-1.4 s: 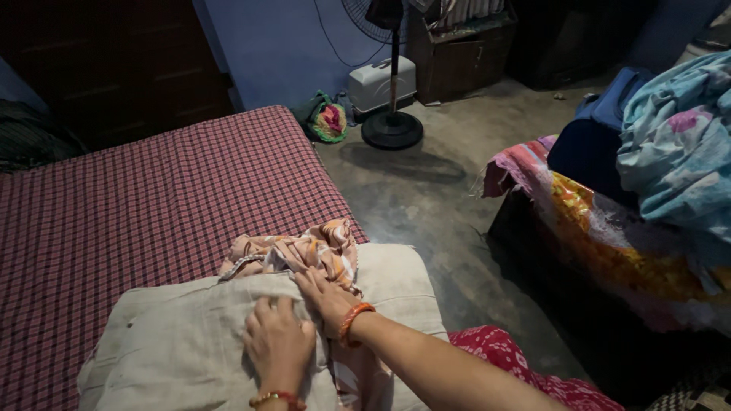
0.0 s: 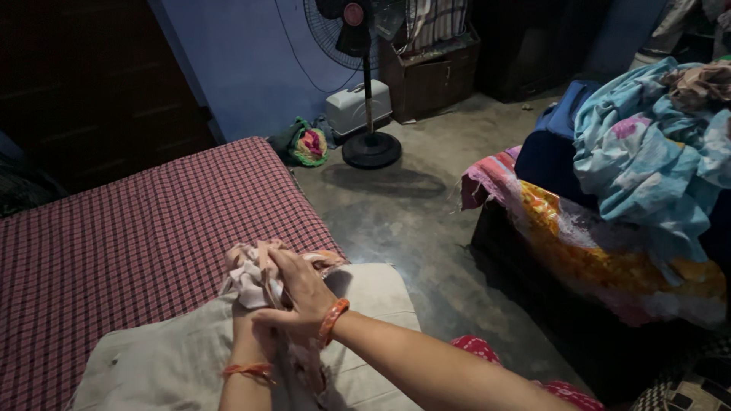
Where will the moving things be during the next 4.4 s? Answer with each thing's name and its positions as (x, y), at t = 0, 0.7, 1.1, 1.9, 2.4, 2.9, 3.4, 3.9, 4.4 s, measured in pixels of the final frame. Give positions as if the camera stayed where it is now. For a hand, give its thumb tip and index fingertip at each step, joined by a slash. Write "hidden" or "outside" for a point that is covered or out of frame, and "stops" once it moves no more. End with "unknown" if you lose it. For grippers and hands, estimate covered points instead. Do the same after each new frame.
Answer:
peach patterned cloth: (272, 280) (295, 288) (300, 297) (299, 311) (275, 301) (262, 294) (275, 288) (319, 255) (368, 195)
left hand: (257, 269)/(268, 259) (282, 298)/(276, 284) (301, 330)/(282, 297) (236, 352)/(219, 320) (289, 336)/(281, 316) (253, 292)/(244, 277) (255, 281)/(257, 265) (303, 241)/(319, 248) (353, 184)/(364, 194)
right hand: (259, 323)/(270, 247) (312, 312)/(312, 272) (313, 306)/(315, 286) (321, 311)/(313, 290) (282, 321)/(282, 301) (268, 326)/(284, 265) (292, 324)/(333, 233) (325, 269)/(336, 209) (378, 206)/(389, 157)

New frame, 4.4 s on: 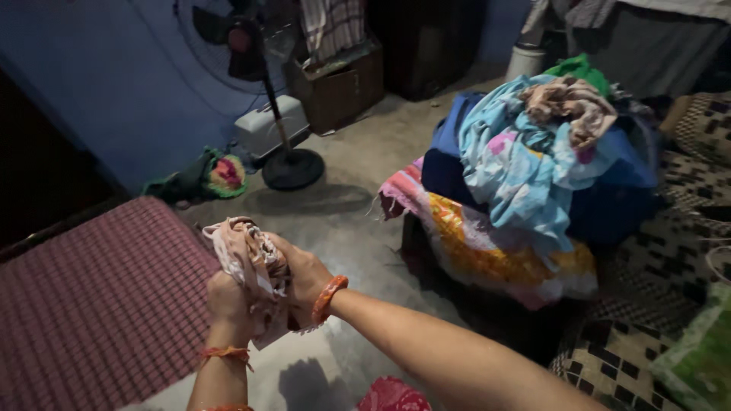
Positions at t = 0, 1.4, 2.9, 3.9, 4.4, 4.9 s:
peach patterned cloth: (254, 272) (503, 99) (577, 102) (568, 112) (571, 140) (567, 153)
left hand: (235, 261)/(253, 266) (502, 74)/(511, 80) (574, 86)/(565, 82) (585, 97)/(564, 91) (610, 132)/(597, 122) (590, 166)/(591, 151)
right hand: (259, 292)/(260, 231) (502, 115)/(537, 68) (590, 125)/(622, 91) (606, 135)/(619, 118) (613, 155)/(632, 127) (596, 187)/(616, 166)

